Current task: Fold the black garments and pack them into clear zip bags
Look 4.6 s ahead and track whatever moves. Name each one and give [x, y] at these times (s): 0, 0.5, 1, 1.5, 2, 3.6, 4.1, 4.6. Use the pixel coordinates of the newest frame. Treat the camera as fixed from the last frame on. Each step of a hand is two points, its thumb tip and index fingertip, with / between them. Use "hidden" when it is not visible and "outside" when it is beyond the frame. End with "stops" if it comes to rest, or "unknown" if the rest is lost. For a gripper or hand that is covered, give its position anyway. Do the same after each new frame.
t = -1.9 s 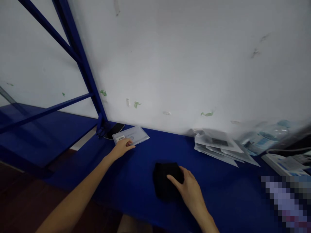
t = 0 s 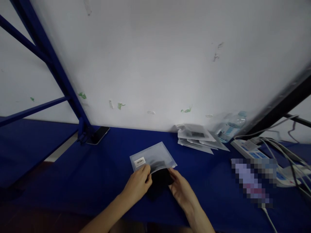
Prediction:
black garment: hidden [159, 169] [155, 161] [154, 162] [155, 161] [206, 129] [207, 132] [208, 132]
clear zip bag with barcode label: [153, 160] [155, 161] [153, 162] [152, 164] [153, 164] [206, 129] [208, 133] [208, 133]
left hand: [149, 175]/[150, 177] [152, 175]/[155, 179] [152, 183]/[151, 186] [166, 168]/[170, 168] [173, 170]/[175, 169] [141, 182]/[146, 169] [136, 180]/[142, 171] [136, 179]/[142, 171]

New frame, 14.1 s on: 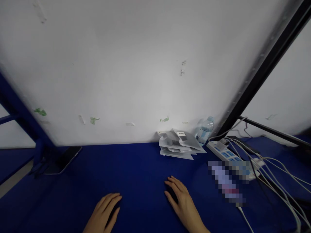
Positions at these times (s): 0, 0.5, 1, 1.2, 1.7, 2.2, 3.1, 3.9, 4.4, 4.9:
black garment: [187, 138] [187, 138] [187, 138] [187, 138] [186, 140] [152, 179] [137, 190] [137, 193] [129, 211] [130, 226]
clear zip bag with barcode label: [188, 140] [188, 140] [188, 140] [188, 140] [187, 141] [151, 180] [137, 192] [132, 189] [128, 190] [98, 161]
left hand: [115, 208]/[122, 195] [115, 209]/[122, 195] [115, 208]/[122, 195] [116, 209]/[123, 196] [117, 209]/[123, 197] [126, 203]/[132, 209] [120, 213]/[112, 231] [124, 210]/[117, 231] [108, 187]/[112, 187] [81, 161]/[75, 156]
right hand: [167, 192]/[164, 181] [167, 192]/[164, 181] [167, 192]/[164, 182] [173, 171]/[171, 169] [182, 141]/[180, 141] [144, 192]/[142, 196] [162, 183]/[165, 192] [144, 203]/[136, 188] [143, 224]/[128, 217] outside/[128, 220]

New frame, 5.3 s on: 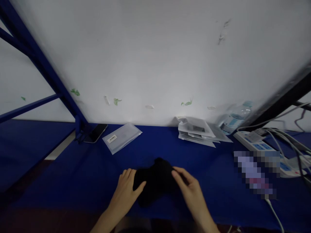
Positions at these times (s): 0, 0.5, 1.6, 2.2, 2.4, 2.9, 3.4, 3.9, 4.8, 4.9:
black garment: [155, 181] [158, 176] [163, 184] [160, 179] [162, 178] stops
black garment: [196, 126] [196, 126] [196, 126] [196, 126] [196, 126] [196, 126] [196, 125] [179, 135] [146, 163] [149, 162]
clear zip bag with barcode label: [196, 127] [196, 127] [196, 127] [196, 127] [196, 127] [196, 127] [196, 126] [177, 135] [144, 163] [148, 162]
left hand: [144, 180]/[142, 179] [139, 174]/[138, 174] [121, 220]/[133, 203] [126, 144]/[127, 140] [138, 166]/[141, 153] [141, 174]/[145, 157] [141, 174]/[145, 157] [149, 154]/[149, 139] [167, 169]/[170, 172] [155, 169]/[162, 169]
right hand: [174, 171]/[171, 168] [187, 163]/[185, 159] [206, 198]/[199, 192] [175, 141]/[175, 137] [184, 161]/[190, 170] [180, 157]/[177, 149] [211, 137]/[210, 130] [192, 145]/[187, 139] [174, 171]/[169, 169] [178, 167]/[173, 166]

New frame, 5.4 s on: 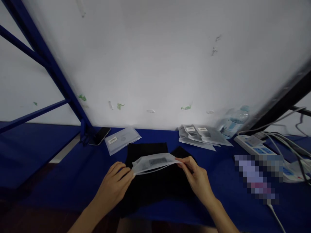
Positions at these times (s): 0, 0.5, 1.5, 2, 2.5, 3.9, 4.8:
black garment: [154, 164] [159, 163] [154, 164] [156, 178] [164, 178] [167, 164] [169, 177]
clear zip bag with barcode label: [154, 163] [159, 162] [140, 144] [130, 143] [119, 142] stops
left hand: [133, 176]/[137, 173] [148, 168]/[149, 174] [126, 139]/[129, 140] unknown
right hand: [180, 164]/[178, 163] [181, 167]/[175, 160] [166, 177]/[153, 166] [164, 199]/[152, 180] [155, 196]/[157, 176] [194, 154]/[194, 150] [204, 177]/[197, 175]

